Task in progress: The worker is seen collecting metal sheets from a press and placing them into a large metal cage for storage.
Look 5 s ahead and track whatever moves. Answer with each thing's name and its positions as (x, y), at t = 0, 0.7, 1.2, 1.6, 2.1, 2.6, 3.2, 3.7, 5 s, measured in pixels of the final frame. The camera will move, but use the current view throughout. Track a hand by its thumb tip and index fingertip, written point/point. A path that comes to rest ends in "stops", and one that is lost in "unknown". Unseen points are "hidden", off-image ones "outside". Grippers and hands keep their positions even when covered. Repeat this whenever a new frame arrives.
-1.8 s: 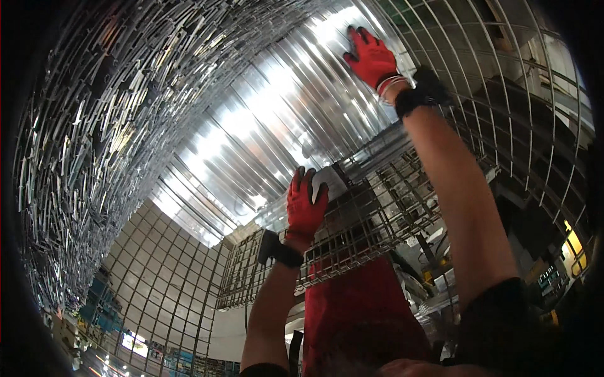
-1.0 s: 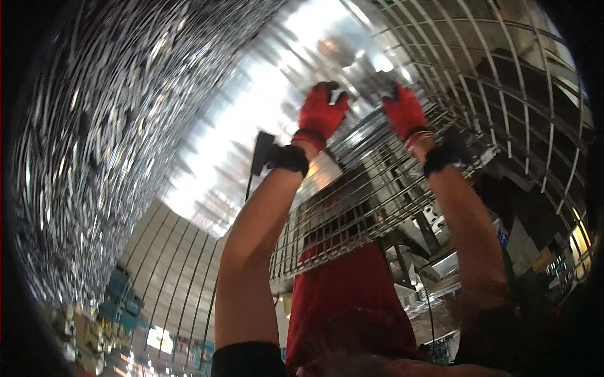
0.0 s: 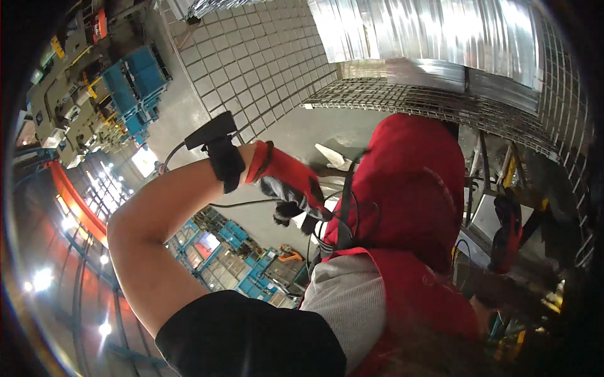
left hand: (321, 212)/(312, 219) (350, 221)/(352, 215) (395, 268)/(401, 237) (444, 333)/(444, 289) (482, 20)/(470, 16) (510, 40)/(511, 18) (511, 44)/(517, 28) (507, 46)/(510, 23) (478, 89)/(475, 79)
right hand: (510, 210)/(508, 195) (360, 252)/(356, 235) (386, 241)/(380, 225) (379, 254)/(372, 238) (502, 91)/(496, 90) (515, 82)/(529, 83) (505, 82)/(517, 83) (504, 80)/(499, 82) (491, 87)/(489, 88)

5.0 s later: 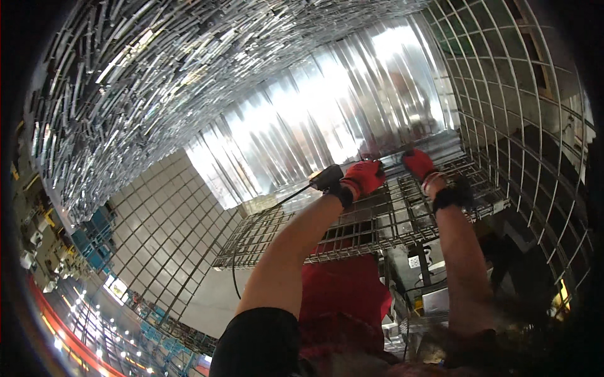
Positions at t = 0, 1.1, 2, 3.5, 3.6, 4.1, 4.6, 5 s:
stack of long metal strips: hidden hidden (443, 307) (443, 307) (443, 307) (444, 306) (450, 297) (459, 306)
left hand: (385, 177)/(379, 165) (288, 269)/(282, 250) (252, 250)/(253, 240) (336, 314)/(335, 301) (340, 308)/(337, 296) (404, 289)/(413, 273) (410, 307)/(412, 300) (421, 323)/(421, 307)
right hand: (403, 159)/(402, 158) (416, 272)/(418, 264) (324, 309)/(323, 307) (326, 334)/(330, 330) (331, 338)/(335, 334) (413, 327)/(421, 322) (435, 308)/(446, 308) (445, 307)/(451, 306)

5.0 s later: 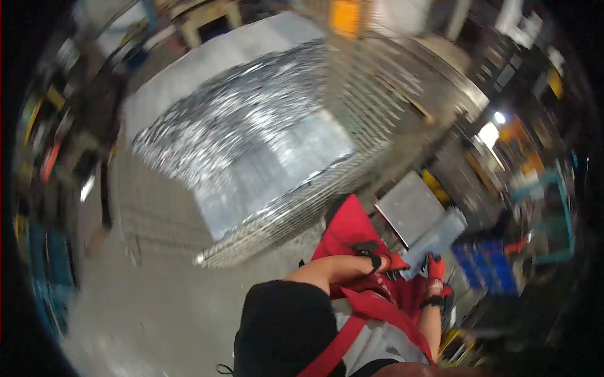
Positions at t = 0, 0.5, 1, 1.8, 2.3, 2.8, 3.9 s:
stack of long metal strips: (434, 242) (422, 233) (422, 230) (433, 238) stops
flat silver metal strip: hidden hidden hidden (436, 210) (448, 185) stops
left hand: (410, 270)/(399, 265) (404, 270)/(396, 253) (394, 258)/(397, 231) (413, 237)/(414, 237) (433, 201)/(436, 204) (436, 201)/(435, 207) (423, 209)/(423, 211)
right hand: (426, 258)/(434, 257) (420, 245)/(432, 249) (423, 243)/(423, 248) (447, 210)/(447, 207) (458, 183)/(455, 184) (451, 183)/(448, 192) (454, 193)/(453, 195)

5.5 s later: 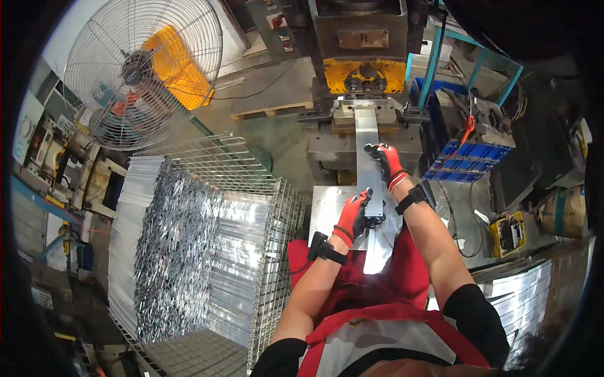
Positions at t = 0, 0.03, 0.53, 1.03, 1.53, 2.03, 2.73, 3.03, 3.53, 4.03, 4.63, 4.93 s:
stack of long metal strips: (381, 238) (381, 238) (381, 238) (381, 238) (380, 229) (376, 226) (384, 239) stops
flat silver metal strip: (368, 160) (369, 161) (372, 162) (348, 203) (326, 216) stops
flat silver metal strip: hidden hidden hidden hidden hidden hidden (377, 209) (391, 191) (369, 162) (369, 160) (372, 162) (372, 169)
left hand: (365, 190)/(374, 194) (364, 190)/(373, 193) (366, 192)/(376, 196) (343, 246)/(331, 238) (340, 249)/(327, 247) (391, 252)/(374, 244) (382, 256)/(375, 253) (374, 234)/(359, 222) (360, 199)/(376, 207) (366, 196)/(371, 200) (369, 196)/(375, 201) (361, 220)/(365, 218)
right hand: (375, 148)/(369, 147) (375, 148)/(369, 147) (377, 149)/(371, 148) (392, 201)/(386, 197) (388, 220)/(407, 195) (395, 211)/(411, 192) (389, 213)/(388, 208) (390, 206)/(389, 200) (372, 169)/(370, 167) (372, 152)/(376, 163) (376, 153)/(376, 160) (381, 166)/(382, 170)

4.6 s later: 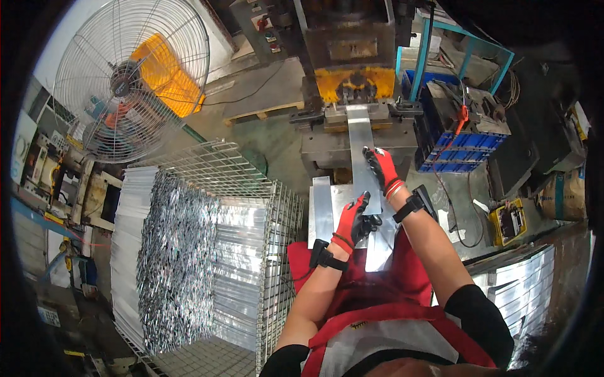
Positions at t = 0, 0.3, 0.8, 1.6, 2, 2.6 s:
left hand: (362, 194)/(368, 198) (356, 218)/(360, 217) (318, 211)/(305, 196) (358, 192)/(367, 193) stops
right hand: (366, 150)/(367, 157) (372, 163)/(373, 166) (379, 192)/(380, 183) (365, 143)/(360, 143) stops

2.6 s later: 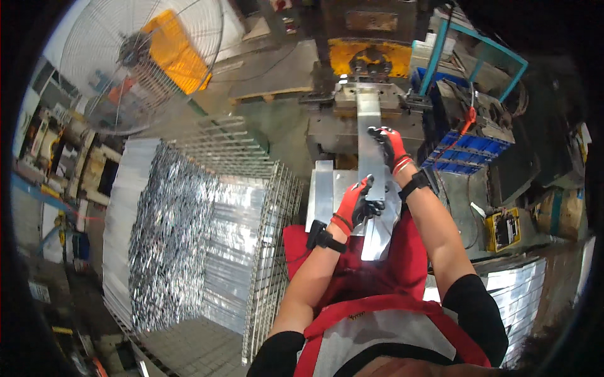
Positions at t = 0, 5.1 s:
left hand: (367, 180)/(377, 182) (388, 256)/(372, 237)
right hand: (377, 130)/(371, 130) (434, 220)/(447, 209)

